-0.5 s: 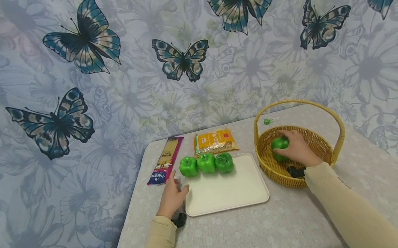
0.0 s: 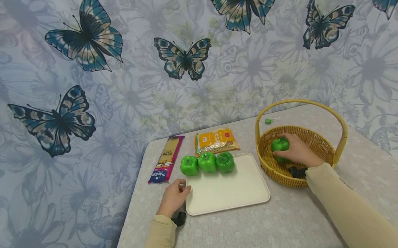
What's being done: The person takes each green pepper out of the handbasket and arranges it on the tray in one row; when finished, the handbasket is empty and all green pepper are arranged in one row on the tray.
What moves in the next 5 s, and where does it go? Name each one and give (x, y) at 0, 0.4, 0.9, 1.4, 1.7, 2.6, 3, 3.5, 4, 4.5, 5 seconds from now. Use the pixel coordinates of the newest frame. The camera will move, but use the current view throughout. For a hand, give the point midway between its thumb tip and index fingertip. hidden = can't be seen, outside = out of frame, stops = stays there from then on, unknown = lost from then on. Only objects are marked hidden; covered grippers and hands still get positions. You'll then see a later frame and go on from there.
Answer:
green bell pepper: (280, 149) (280, 150) (279, 149) (279, 149) (279, 148) (257, 148) (246, 153) (243, 158) stops
right hand: (270, 145) (270, 146) (271, 147) (271, 144) (271, 143) (251, 143) (238, 151) (236, 154) stops

